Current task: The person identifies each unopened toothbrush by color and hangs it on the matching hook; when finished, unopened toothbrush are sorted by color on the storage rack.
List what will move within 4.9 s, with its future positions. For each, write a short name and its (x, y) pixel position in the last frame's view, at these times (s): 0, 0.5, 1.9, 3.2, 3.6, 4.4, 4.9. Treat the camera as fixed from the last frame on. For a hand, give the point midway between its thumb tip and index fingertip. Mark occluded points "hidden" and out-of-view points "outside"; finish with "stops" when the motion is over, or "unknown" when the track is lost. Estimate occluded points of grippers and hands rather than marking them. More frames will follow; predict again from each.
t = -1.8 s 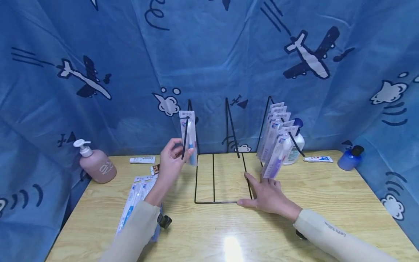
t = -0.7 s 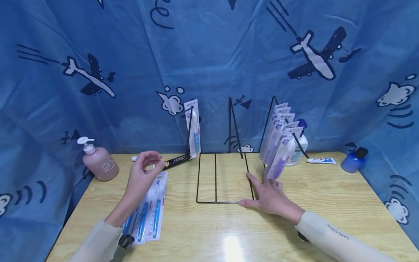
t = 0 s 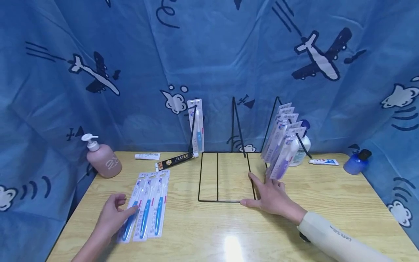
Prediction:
packaged blue toothbrush: (131, 210) (127, 211) (166, 188) (197, 143) (198, 135) stops
left hand: (135, 196) (134, 203) (176, 194) (198, 150) (198, 145) (157, 174) (149, 198)

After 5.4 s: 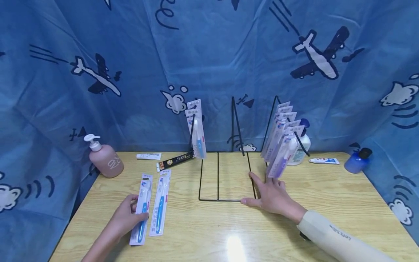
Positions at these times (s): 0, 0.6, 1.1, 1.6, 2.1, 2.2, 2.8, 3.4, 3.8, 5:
packaged blue toothbrush: (141, 209) (149, 196) (163, 184) (190, 184) (192, 164) (192, 157) (194, 140) stops
packaged blue toothbrush: (160, 202) (160, 202) (160, 202) (160, 202) (160, 202) (160, 202) (160, 202) (160, 202) (160, 202) (168, 199)
left hand: (148, 201) (154, 193) (170, 192) (191, 193) (194, 172) (195, 167) (196, 151) (168, 170) (162, 186) (172, 195)

